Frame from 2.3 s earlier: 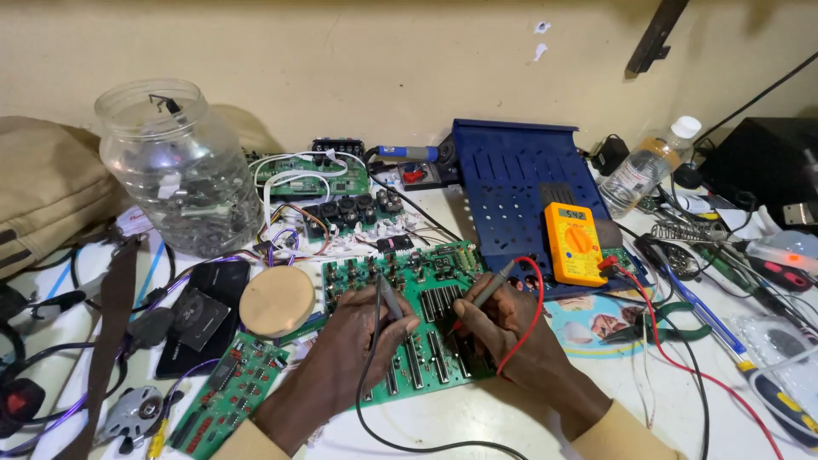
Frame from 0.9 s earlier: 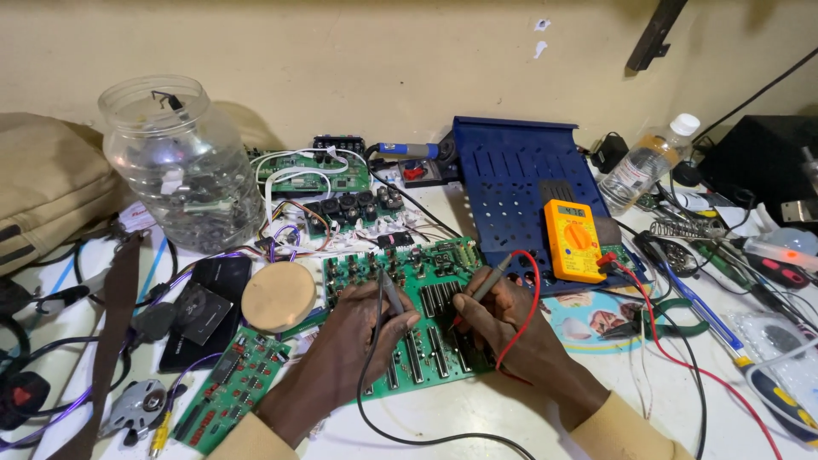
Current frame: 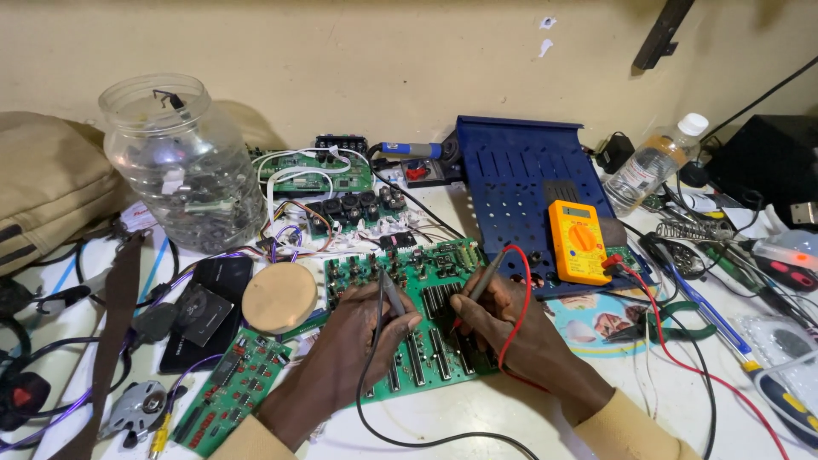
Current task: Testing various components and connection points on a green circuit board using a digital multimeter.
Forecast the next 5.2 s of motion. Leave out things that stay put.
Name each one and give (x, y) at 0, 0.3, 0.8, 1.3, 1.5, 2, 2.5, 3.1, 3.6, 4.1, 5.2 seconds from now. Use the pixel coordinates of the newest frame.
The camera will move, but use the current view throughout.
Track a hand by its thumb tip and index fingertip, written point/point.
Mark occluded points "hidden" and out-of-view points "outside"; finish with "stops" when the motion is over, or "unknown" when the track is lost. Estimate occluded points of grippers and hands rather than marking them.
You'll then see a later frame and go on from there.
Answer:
grey multimeter probe with red lead: (481, 286) (475, 285) (500, 284) (502, 366) (498, 366) (501, 364) (499, 368) (499, 367) (498, 366) (495, 374) (495, 377)
right hand: (452, 298)/(469, 314) (445, 302)/(457, 318) (473, 287)/(481, 303) (469, 353)/(474, 349) (468, 354)/(470, 351) (466, 353)/(473, 353) (465, 355)/(475, 355) (466, 355)/(477, 358) (464, 355)/(472, 355) (467, 358)/(478, 361) (466, 363)/(476, 364)

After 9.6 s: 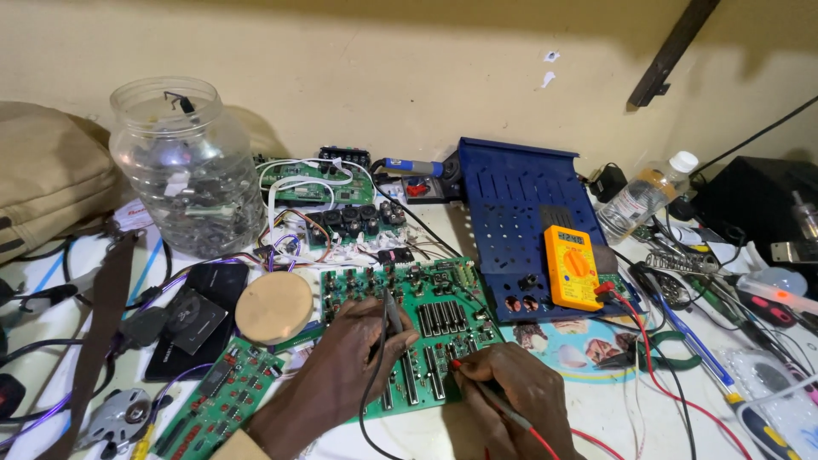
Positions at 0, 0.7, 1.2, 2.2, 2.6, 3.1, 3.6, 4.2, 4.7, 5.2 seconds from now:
right hand: (462, 375)/(474, 387) (455, 372)/(468, 384) (458, 379)/(471, 390) (458, 377)/(459, 379) (459, 378)/(466, 386) (456, 373)/(468, 386) (456, 376)/(469, 388) (456, 377)/(471, 385) (454, 375)/(462, 382) (456, 384)/(469, 390)

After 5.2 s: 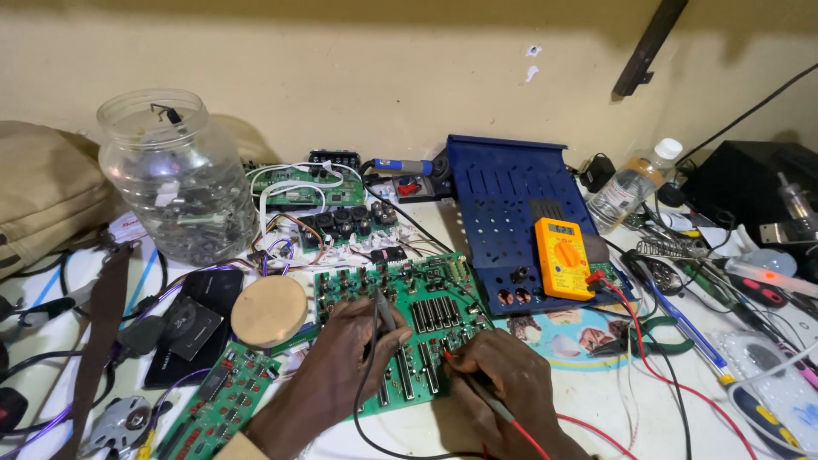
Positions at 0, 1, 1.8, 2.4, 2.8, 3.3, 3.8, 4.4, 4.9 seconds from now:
grey multimeter probe with red lead: (479, 387) (487, 383) (477, 388) (485, 385) (484, 383) (486, 381) (486, 383) (485, 385) (507, 366)
right hand: (450, 373)/(463, 378) (454, 361)/(458, 373) (449, 372)/(462, 378) (451, 365)/(465, 377) (451, 364)/(465, 371) (452, 358)/(463, 371) (452, 364)/(467, 376) (450, 365)/(467, 375) (467, 343)/(464, 330)

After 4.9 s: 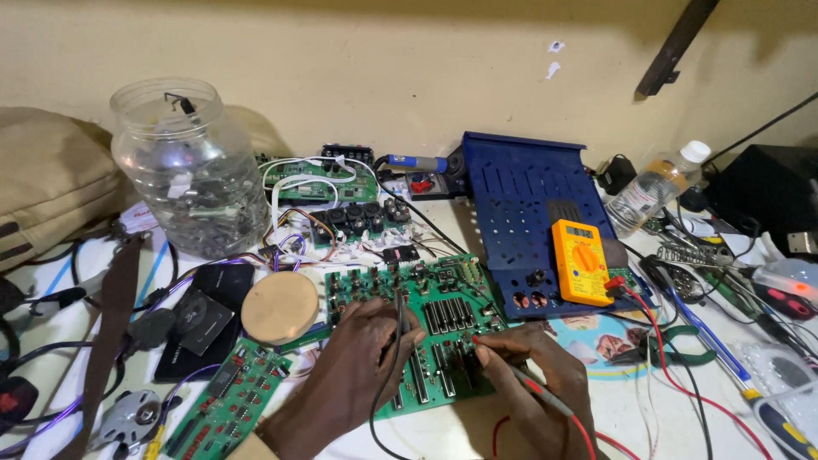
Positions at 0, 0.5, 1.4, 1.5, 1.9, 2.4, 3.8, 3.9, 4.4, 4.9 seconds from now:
grey multimeter probe with red lead: (523, 377) (519, 353) (510, 348) (508, 348) (506, 350) (503, 353) (507, 340) (511, 333) (509, 361) (505, 356)
right hand: (481, 351)/(479, 337) (487, 350)/(479, 348) (478, 357)/(473, 340) (478, 350)/(471, 349) (484, 371)/(470, 340) (471, 359)/(470, 347) (476, 343)/(474, 348) (478, 335)/(479, 342) (471, 351)/(469, 351) (473, 348)/(467, 346)

